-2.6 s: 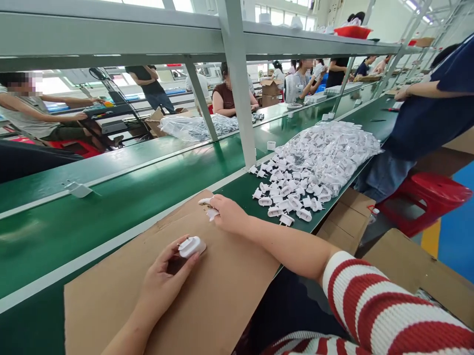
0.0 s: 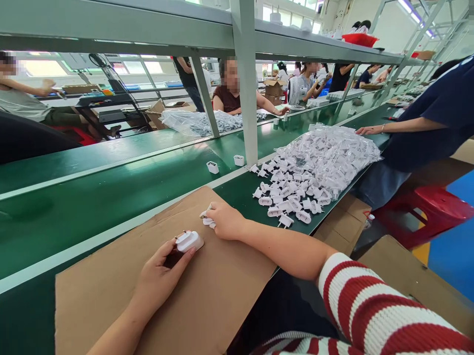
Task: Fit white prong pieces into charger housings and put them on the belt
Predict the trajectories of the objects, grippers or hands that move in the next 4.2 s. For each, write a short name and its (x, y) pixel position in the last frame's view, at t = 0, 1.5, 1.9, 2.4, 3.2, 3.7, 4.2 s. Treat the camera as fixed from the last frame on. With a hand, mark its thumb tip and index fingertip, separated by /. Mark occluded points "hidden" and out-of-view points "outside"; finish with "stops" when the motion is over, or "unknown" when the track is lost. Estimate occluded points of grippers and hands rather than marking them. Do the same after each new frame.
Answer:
white charger with prongs: (189, 241) (118, 204) stops
white charger housing: (213, 168) (183, 195) (187, 252) (175, 261) (163, 270) (154, 277) (143, 284)
white prong piece: (209, 222) (202, 211) (196, 228) (180, 255) (180, 256) (177, 258) (172, 261)
left hand: (195, 247)/(189, 240) (190, 201)/(183, 187) (207, 251)/(199, 235) (204, 251)/(204, 247) (204, 251)/(203, 249) stops
right hand: (216, 225)/(207, 221) (206, 211)/(203, 205) (195, 225)/(195, 215) (198, 241)/(185, 243) (200, 241)/(189, 247) (200, 241)/(187, 243) (201, 240)/(188, 248)

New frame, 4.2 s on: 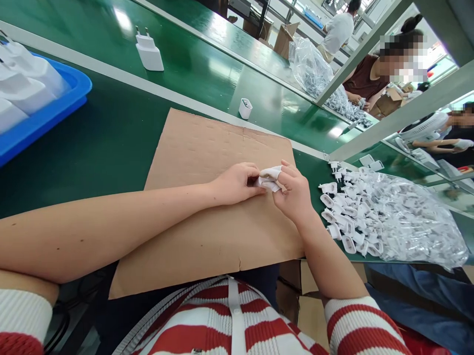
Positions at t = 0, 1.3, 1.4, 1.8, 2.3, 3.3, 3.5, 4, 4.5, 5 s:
white charger housing: (263, 180) (259, 95) stops
white charger housing: (245, 108) (211, 89) (211, 81) (271, 164) (261, 167) (262, 158) (261, 156) (255, 153) (253, 153) (261, 122)
white prong piece: (267, 179) (266, 82) stops
white prong piece: hidden hidden (350, 194) (344, 193) (340, 176) hidden hidden hidden (258, 145) (264, 110)
left hand: (270, 191)/(262, 188) (234, 95)/(213, 80) (232, 93)/(213, 73) (268, 175)/(257, 160) (259, 181)/(256, 166) (265, 183)/(262, 176) (266, 186)/(262, 173) (266, 182)/(259, 176) (266, 181)/(257, 177) (250, 140)/(245, 131)
right hand: (274, 181)/(262, 178) (332, 207)/(328, 198) (330, 204)/(326, 190) (323, 190)/(313, 177) (292, 174)/(281, 169) (277, 162)/(279, 159) (275, 161)/(281, 155) (267, 171)/(262, 161) (266, 175)/(258, 168) (325, 210)/(309, 196)

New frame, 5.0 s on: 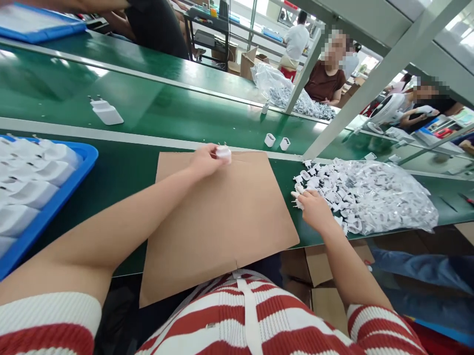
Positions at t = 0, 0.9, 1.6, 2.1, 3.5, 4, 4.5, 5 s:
white charger housing: (224, 155) (140, 123) stops
white charger housing: (270, 140) (259, 137) (260, 184) (255, 186) (265, 134) (177, 122) stops
white charger housing: (285, 144) (285, 144) (285, 144) (285, 144) (285, 144) (215, 125) (256, 185) (255, 188)
white prong piece: (222, 149) (131, 115) (131, 115) (131, 115) (131, 115) (131, 115) (131, 115) hidden
white prong piece: (299, 197) (294, 165) (270, 178) (257, 182) (271, 132) (173, 114) stops
white prong piece: hidden hidden hidden hidden (300, 178) (301, 166) (275, 170) (264, 176)
left hand: (229, 162)/(224, 155) (256, 145)/(256, 133) (263, 195)/(257, 186) (262, 193)/(257, 190) (250, 139)/(245, 136) (211, 125)/(200, 123) (258, 194)/(256, 182) (260, 196)/(257, 191)
right hand: (304, 204)/(289, 195) (274, 172)/(273, 172) (267, 182)/(262, 176) (265, 185)/(256, 184) (298, 181)/(294, 175) (287, 170)/(294, 164) (275, 177)/(273, 170) (265, 178)/(267, 177)

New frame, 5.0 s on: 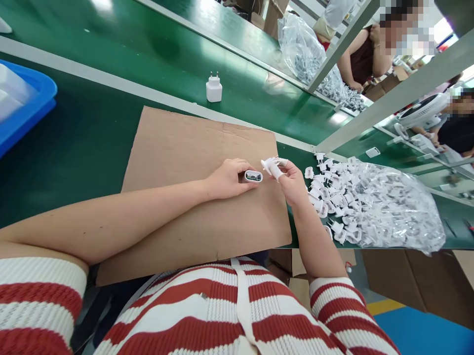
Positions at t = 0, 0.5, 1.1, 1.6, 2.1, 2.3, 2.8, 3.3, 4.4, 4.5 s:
white charger housing: (253, 177) (246, 177) (245, 176) (245, 178) (259, 176) (262, 165) (238, 94) (181, 79) stops
white charger housing: (378, 153) (378, 153) (378, 153) (378, 153) (378, 153) (378, 153) (378, 153) (291, 115) (258, 177) (259, 176)
white prong piece: (269, 165) (249, 175) (248, 175) (250, 175) (262, 172) (261, 160) (238, 86) (177, 67) stops
white prong piece: hidden hidden hidden hidden hidden hidden (298, 165) (293, 159) (262, 175) (262, 174)
left hand: (258, 185)/(256, 178) (259, 186)/(254, 180) (259, 186)/(253, 181) (258, 185)/(252, 182) (256, 184)/(255, 172) (255, 167)/(250, 162) (236, 99)/(223, 97) (283, 123)/(276, 118) (264, 185)/(260, 181) (264, 186)/(260, 181)
right hand: (268, 165)/(271, 165) (259, 176)/(255, 169) (260, 176)/(254, 170) (261, 179)/(257, 178) (261, 173)/(263, 162) (299, 170)/(300, 160) (298, 167)/(296, 160) (297, 157)/(294, 152) (268, 177)/(263, 167) (269, 176)/(263, 168)

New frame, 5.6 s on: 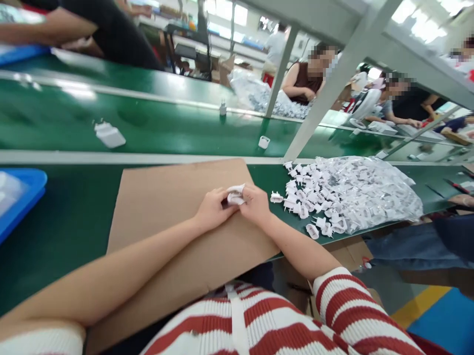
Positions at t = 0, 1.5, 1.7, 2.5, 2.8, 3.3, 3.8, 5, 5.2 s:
white charger housing: (233, 199) (165, 141) stops
white charger housing: (264, 142) (244, 143) (240, 139) (226, 196) (224, 198) (216, 198) (210, 201) (222, 193) (201, 154)
white prong piece: (236, 195) (161, 134) stops
white prong piece: (276, 198) (253, 186) (254, 186) (236, 187) (227, 189) (216, 196) (208, 198) (224, 189) (201, 150)
left hand: (236, 207)/(233, 204) (243, 146)/(233, 137) (238, 143)/(230, 135) (242, 205)/(235, 191) (241, 209)/(237, 188) (239, 205)/(239, 202) (240, 205)/(237, 204) (235, 193)/(235, 187) (212, 160)/(210, 155)
right hand: (234, 200)/(229, 196) (237, 193)/(239, 183) (242, 189)/(240, 176) (243, 186)/(245, 177) (241, 190)/(241, 181) (241, 197)/(234, 190) (238, 197)/(229, 193) (236, 194)/(241, 181) (233, 197)/(237, 180)

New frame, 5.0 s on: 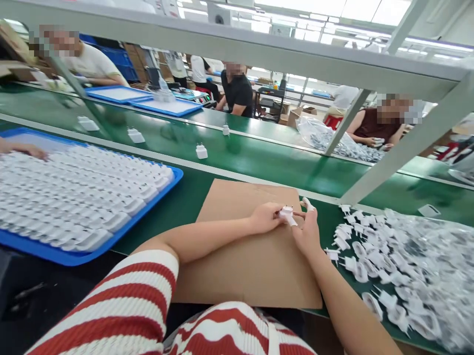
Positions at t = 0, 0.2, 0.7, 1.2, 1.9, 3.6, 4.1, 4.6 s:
white charger housing: (284, 214) (272, 177) (261, 165) (215, 158) stops
white prong piece: (287, 211) (274, 174) (262, 161) (248, 161) (248, 161) (248, 161) (248, 161) hidden
left hand: (288, 218)/(288, 211) (275, 183)/(274, 178) (261, 170)/(251, 157) (277, 206)/(270, 211) (277, 206)/(275, 212) (277, 212)/(272, 216) stops
right hand: (289, 219)/(295, 208) (284, 220)/(291, 206) (282, 220)/(288, 204) (281, 220)/(288, 206) (354, 269)/(369, 271) unknown

